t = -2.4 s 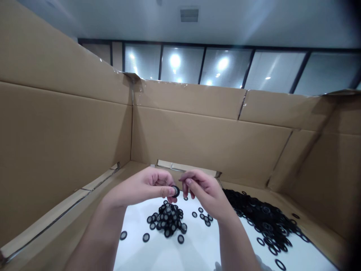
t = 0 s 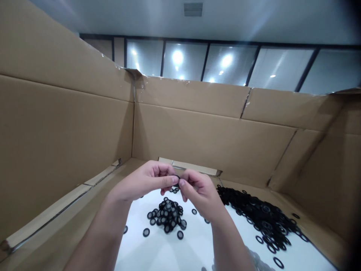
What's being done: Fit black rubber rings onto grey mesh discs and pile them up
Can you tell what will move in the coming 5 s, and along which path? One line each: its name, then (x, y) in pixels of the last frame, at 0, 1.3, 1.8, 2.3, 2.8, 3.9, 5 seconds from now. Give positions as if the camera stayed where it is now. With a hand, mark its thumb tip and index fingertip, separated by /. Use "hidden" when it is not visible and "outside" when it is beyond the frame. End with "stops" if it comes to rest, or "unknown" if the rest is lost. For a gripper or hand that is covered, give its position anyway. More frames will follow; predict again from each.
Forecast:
black rubber ring with mesh disc: (177, 181) (180, 173) (176, 184) (172, 186) (183, 174) (183, 180) (184, 178)
left hand: (180, 180)/(174, 186) (182, 172)/(179, 179) (181, 183)/(174, 188) (175, 185)/(160, 187) (182, 174)/(180, 180) (187, 183)/(179, 185) (183, 175)/(179, 190)
right hand: (179, 181)/(184, 192) (183, 176)/(179, 191) (179, 182)/(183, 199) (176, 182)/(179, 200) (189, 175)/(183, 189) (189, 175)/(185, 195) (191, 171)/(188, 192)

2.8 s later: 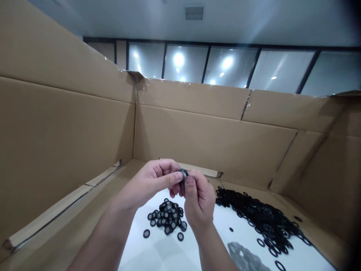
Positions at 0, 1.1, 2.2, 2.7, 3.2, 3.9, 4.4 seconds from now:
black rubber ring with mesh disc: (183, 175) (184, 181) (184, 179) (189, 174) (193, 169) (184, 176) (188, 176)
left hand: (182, 174)/(180, 181) (187, 183)/(180, 186) (184, 176)/(180, 190) (189, 169)/(185, 186) (190, 165)/(186, 182) (183, 166)/(178, 187) (184, 169)/(177, 189)
right hand: (190, 176)/(183, 190) (189, 176)/(186, 196) (191, 172)/(188, 192) (196, 169)/(191, 188) (199, 166)/(193, 184) (191, 170)/(186, 187) (193, 173)/(187, 189)

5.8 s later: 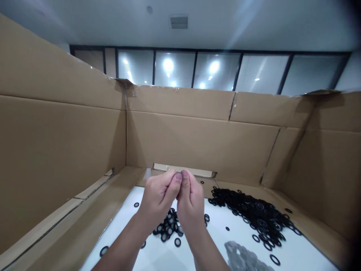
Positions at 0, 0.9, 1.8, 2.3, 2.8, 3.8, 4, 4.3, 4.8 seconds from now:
black rubber ring with mesh disc: hidden (174, 181) (178, 204) hidden hidden hidden hidden hidden hidden
black rubber ring: hidden hidden hidden (212, 202) (195, 211) (198, 220) (198, 223) (198, 225) (196, 225)
left hand: (177, 174)/(173, 192) (175, 180)/(176, 183) (178, 203)/(175, 203) (166, 208)/(165, 204) (195, 212)/(191, 210) (195, 218)/(187, 226) (196, 221)/(187, 230) (195, 223)/(187, 232) (194, 224)/(184, 231)
right hand: (184, 173)/(179, 191) (177, 186)/(169, 177) (216, 172)/(214, 169) (212, 205)/(213, 201) (199, 208)/(199, 209) outside unknown

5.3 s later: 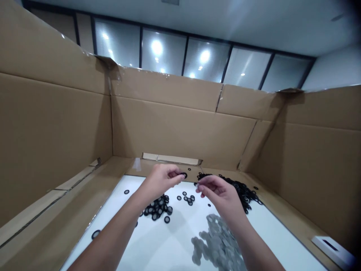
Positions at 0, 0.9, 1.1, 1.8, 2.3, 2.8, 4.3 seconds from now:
black rubber ring: (184, 175) (176, 161) (176, 160) (175, 162) (175, 164) (178, 166) (174, 163)
grey mesh disc: (197, 186) (177, 160) (177, 159) (175, 162) (175, 164) (178, 166) (174, 163)
left hand: (185, 176)/(182, 182) (179, 164)/(181, 164) (178, 163)/(181, 162) (177, 161)/(177, 166) (178, 162)/(175, 169) (181, 163)/(178, 170) (176, 161)/(173, 167)
right hand: (199, 185)/(199, 186) (179, 159)/(178, 160) (180, 159)/(177, 159) (180, 161)/(178, 164) (179, 162)/(181, 170) (183, 159)/(184, 177) (207, 150)/(201, 169)

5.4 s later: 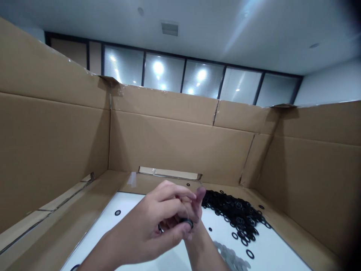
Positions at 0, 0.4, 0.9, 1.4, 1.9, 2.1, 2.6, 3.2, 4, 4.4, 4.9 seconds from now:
black rubber ring: (187, 224) (183, 219) (185, 219) (181, 222) (176, 217) (175, 221) (174, 227) (179, 218) (170, 185) (167, 179) (162, 175)
grey mesh disc: (187, 224) (183, 219) (185, 219) (181, 222) (176, 217) (175, 221) (174, 227) (179, 218) (170, 185) (167, 180) (162, 176)
left hand: (183, 226)/(190, 232) (178, 218)/(188, 225) (181, 217)/(186, 223) (179, 220)/(181, 226) (177, 214)/(178, 224) (174, 214)/(173, 223) (175, 220)/(174, 231) (176, 216)/(179, 221) (168, 185)/(170, 193) (166, 181)/(162, 176) (162, 178)/(160, 175)
right hand: (202, 186)/(189, 220) (193, 189)/(187, 219) (197, 189)/(183, 215) (201, 186)/(190, 217) (198, 188)/(193, 223) (193, 193)/(195, 226) (198, 188)/(189, 224) (198, 180)/(196, 223) (191, 177)/(177, 187) (186, 180)/(170, 176) (188, 177)/(162, 178)

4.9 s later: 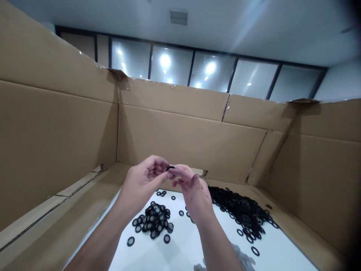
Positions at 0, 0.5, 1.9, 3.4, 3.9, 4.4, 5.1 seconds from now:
black rubber ring: (171, 169) (180, 170) hidden hidden hidden (164, 180) (164, 183)
grey mesh disc: (171, 169) (180, 170) hidden hidden hidden hidden (165, 183)
left hand: (171, 171)/(169, 168) (181, 185)/(184, 185) (179, 193)/(178, 195) (174, 197)/(168, 192) (175, 196)/(173, 198) (185, 199)/(194, 199) (184, 217)/(194, 227)
right hand: (197, 172)/(171, 172) (216, 169)/(185, 169) (190, 186)/(175, 197) (196, 181)/(172, 199) (208, 183)/(172, 198) (209, 184)/(165, 181) (208, 180)/(167, 184)

